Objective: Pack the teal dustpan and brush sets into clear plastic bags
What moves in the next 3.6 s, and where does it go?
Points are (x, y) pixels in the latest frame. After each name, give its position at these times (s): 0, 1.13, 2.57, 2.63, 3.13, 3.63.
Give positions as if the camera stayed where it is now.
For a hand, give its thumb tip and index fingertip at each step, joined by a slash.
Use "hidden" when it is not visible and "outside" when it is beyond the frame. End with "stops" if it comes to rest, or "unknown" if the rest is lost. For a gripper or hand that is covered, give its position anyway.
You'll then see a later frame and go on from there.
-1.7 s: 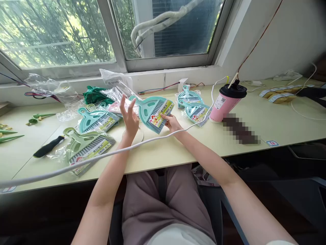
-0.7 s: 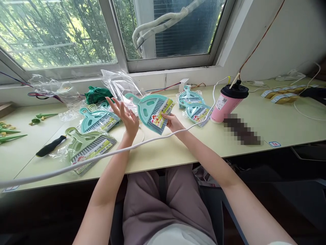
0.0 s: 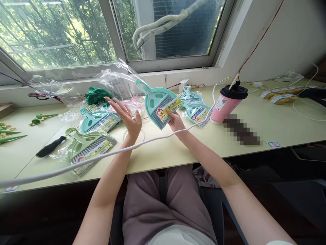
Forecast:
teal dustpan and brush set: (159, 105) (153, 106) (155, 109) (157, 107) (163, 103) (156, 109)
clear plastic bag: (124, 80) (129, 73) (120, 88) (122, 88) (127, 76) (118, 86)
left hand: (139, 109)/(110, 101) (138, 107)/(120, 97) (150, 114)/(134, 101) (150, 115)/(134, 101) (145, 113)/(128, 99) (140, 111)/(120, 97)

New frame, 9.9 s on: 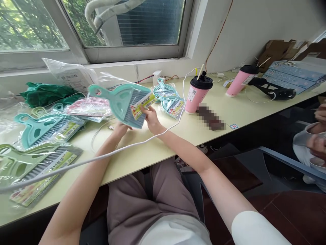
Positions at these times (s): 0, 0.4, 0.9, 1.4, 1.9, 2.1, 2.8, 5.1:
teal dustpan and brush set: (127, 103) (135, 102) (132, 102) (132, 102) (137, 99) (139, 98) (137, 98) (109, 142)
clear plastic bag: (122, 99) (131, 96) (127, 97) (127, 97) (134, 94) (135, 93) (133, 94) (106, 148)
left hand: (137, 120)/(135, 119) (131, 114)/(128, 105) (136, 117)/(121, 103) (132, 115)/(118, 102) (141, 120)/(132, 107) (144, 123)/(142, 124) (138, 121)/(135, 116) unknown
right hand: (139, 106)/(140, 104) (143, 106)/(146, 104) (141, 110)/(143, 106) (144, 106)/(144, 105) (145, 105)/(148, 103) (146, 104)/(148, 103) (145, 104)/(145, 101) (124, 134)/(120, 129)

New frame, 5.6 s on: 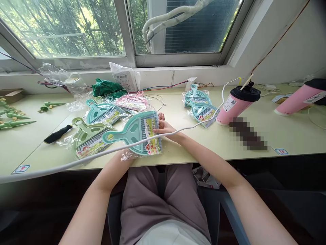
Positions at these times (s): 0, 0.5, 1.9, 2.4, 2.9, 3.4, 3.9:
teal dustpan and brush set: (140, 134) (171, 99) (146, 116) (138, 127) (159, 105) (166, 102) (166, 102)
clear plastic bag: (137, 137) (169, 98) (143, 119) (138, 130) (159, 105) (166, 100) (166, 101)
right hand: (153, 132)/(149, 125) (176, 106)/(178, 102) (159, 119)/(159, 114) (154, 126)/(152, 122) (167, 110)/(168, 108) (174, 107)/(175, 106) (177, 107)/(177, 107)

